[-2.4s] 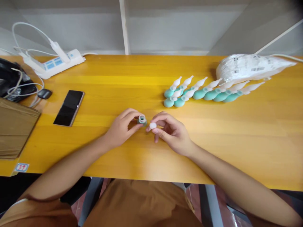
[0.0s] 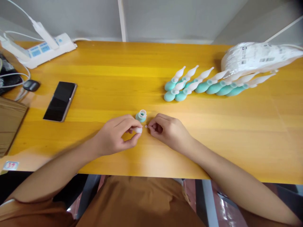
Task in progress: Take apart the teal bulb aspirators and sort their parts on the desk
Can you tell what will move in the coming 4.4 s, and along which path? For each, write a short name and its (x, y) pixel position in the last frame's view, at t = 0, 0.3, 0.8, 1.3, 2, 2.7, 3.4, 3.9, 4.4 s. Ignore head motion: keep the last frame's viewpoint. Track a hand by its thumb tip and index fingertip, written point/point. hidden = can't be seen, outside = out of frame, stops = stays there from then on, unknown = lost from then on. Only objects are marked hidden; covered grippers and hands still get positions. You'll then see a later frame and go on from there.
teal rubber bulb: (141, 118) (141, 118) (141, 118) (141, 118) (139, 117) (135, 130) (137, 128) (138, 126) (134, 118)
clear plastic connector: (143, 113) (143, 113) (143, 113) (143, 113) (141, 114) (151, 126) (150, 124) (151, 123) (156, 118)
right hand: (152, 126)/(150, 128) (151, 125)/(149, 127) (156, 121)/(151, 120) (153, 121)/(149, 120) (150, 122)/(143, 113) (148, 130)/(145, 126) (151, 125)/(145, 123) (158, 117)/(151, 118) (155, 121)/(153, 121)

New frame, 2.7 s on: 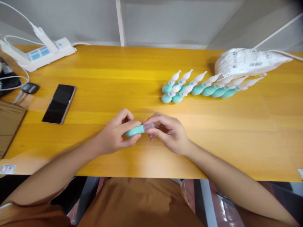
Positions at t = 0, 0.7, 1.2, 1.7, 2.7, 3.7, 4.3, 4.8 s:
teal rubber bulb: (134, 131) (136, 129) (137, 128) (133, 120) (137, 115) (136, 110) (139, 108) (139, 107)
clear plastic connector: (149, 127) (149, 125) (150, 124) (154, 120) (145, 114) (146, 113) (140, 118) (140, 118)
left hand: (139, 133)/(142, 128) (141, 134)/(140, 132) (138, 130)/(142, 128) (131, 122)/(135, 119) (135, 119)/(138, 112) (134, 114)/(136, 106) (137, 113)/(140, 104) (136, 112)/(139, 102)
right hand: (147, 132)/(144, 127) (149, 127)/(144, 125) (156, 119)/(149, 120) (153, 123)/(152, 122) (143, 118)/(144, 115) (145, 116)/(146, 114) (138, 121)/(140, 118) (139, 122)/(140, 117)

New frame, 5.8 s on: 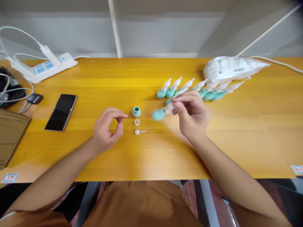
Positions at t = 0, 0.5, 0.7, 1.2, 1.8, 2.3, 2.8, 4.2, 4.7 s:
teal rubber bulb: (158, 115) (130, 140) (128, 141) (128, 140) (130, 143) (131, 147) (130, 148) (132, 153) (129, 149)
clear plastic connector: (166, 110) (141, 135) (139, 138) (137, 135) (138, 140) (139, 144) (140, 148) (140, 154) (141, 149)
white silicone nozzle: (172, 106) (147, 130) (147, 135) hidden hidden hidden hidden (146, 154) (149, 148)
left hand: (121, 123)/(126, 117) (140, 144)/(143, 134) (140, 144)/(140, 138) (136, 139)/(136, 137) (137, 142)/(136, 141) (138, 145)/(134, 147) (142, 149)/(137, 149) (146, 156)/(140, 156) (144, 153)/(140, 149)
right hand: (172, 103)/(170, 103) (149, 132)/(148, 127) (144, 142)/(143, 134) (145, 137)/(137, 135) (142, 142)/(138, 142) (142, 144)/(140, 147) (143, 149)/(142, 149) (149, 132)/(148, 133) (149, 155)/(147, 143)

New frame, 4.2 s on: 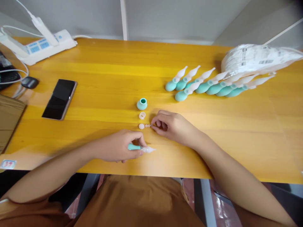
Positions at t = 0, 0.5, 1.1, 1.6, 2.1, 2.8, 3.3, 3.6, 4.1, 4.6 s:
teal rubber bulb: (134, 147) (132, 144) (129, 154) (126, 130) (132, 127) (132, 124) (131, 123) (130, 123) (125, 133) (128, 133)
clear plastic connector: (143, 149) (145, 144) (145, 162) (138, 126) (141, 125) (141, 121) (141, 119) (139, 118) (137, 133) (139, 131)
white silicone nozzle: (150, 150) (155, 144) (160, 159) (158, 116) (152, 117) (148, 119) (148, 120) (148, 120) (144, 135) (146, 132)
left hand: (150, 153)/(143, 152) (150, 149)/(145, 145) (144, 169)/(143, 161) (137, 132)/(140, 128) (142, 130)/(141, 124) (139, 122)/(141, 120) (140, 122)/(141, 119) (139, 121)/(140, 117) (145, 140)/(141, 129) (145, 136)/(143, 131)
right hand: (154, 127)/(153, 127) (155, 152)/(153, 139) (164, 173)/(160, 159) (155, 119)/(155, 116) (153, 120)/(148, 119) (151, 121)/(146, 121) (149, 122)/(147, 122) (150, 122)/(147, 122) (146, 137)/(149, 134) (150, 135)/(148, 131)

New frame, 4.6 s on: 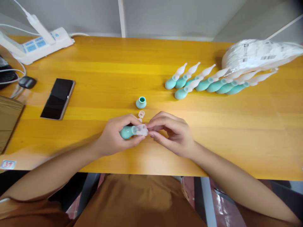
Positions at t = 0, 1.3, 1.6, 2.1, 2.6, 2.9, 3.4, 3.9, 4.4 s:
teal rubber bulb: (126, 132) (124, 128) (125, 128) (126, 129) (126, 129) (126, 129) (128, 130) (131, 137) (119, 128)
clear plastic connector: (138, 130) (137, 125) (137, 125) (138, 125) (138, 125) (138, 126) (139, 128) (143, 136) (132, 122)
white silicone nozzle: (144, 131) (143, 126) (143, 126) (143, 126) (143, 127) (143, 127) (145, 129) (148, 136) (150, 117)
left hand: (144, 135)/(142, 130) (141, 130)/(139, 127) (141, 129)/(139, 126) (141, 129)/(140, 127) (141, 129)/(140, 127) (141, 129)/(140, 127) (145, 133)/(143, 129) (147, 139)/(145, 135) (135, 129)/(130, 120)
right hand: (149, 134)/(146, 130) (161, 125)/(160, 127) (158, 123)/(157, 127) (156, 126)/(156, 127) (154, 126)/(153, 125) (153, 125)/(154, 127) (149, 134)/(148, 125) (149, 139)/(145, 135) (150, 119)/(148, 118)

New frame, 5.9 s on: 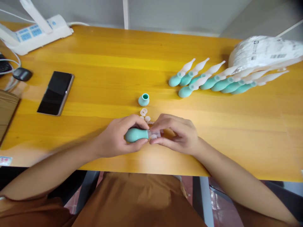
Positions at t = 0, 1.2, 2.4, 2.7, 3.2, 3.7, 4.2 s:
teal rubber bulb: (136, 134) (140, 144) (129, 100) (131, 100) (132, 98) stops
clear plastic connector: (155, 134) (153, 110) (150, 112) (150, 112) stops
left hand: (145, 140)/(147, 130) (147, 155)/(146, 140) (132, 101)/(129, 94) (133, 101)/(132, 95) (132, 100)/(131, 94) (126, 104)/(127, 96) (128, 111)/(133, 110)
right hand: (151, 145)/(149, 136) (154, 111)/(150, 108) (152, 114)/(146, 111) (152, 114)/(146, 113) (151, 115)/(146, 111) (150, 116)/(147, 110) (148, 117)/(146, 110)

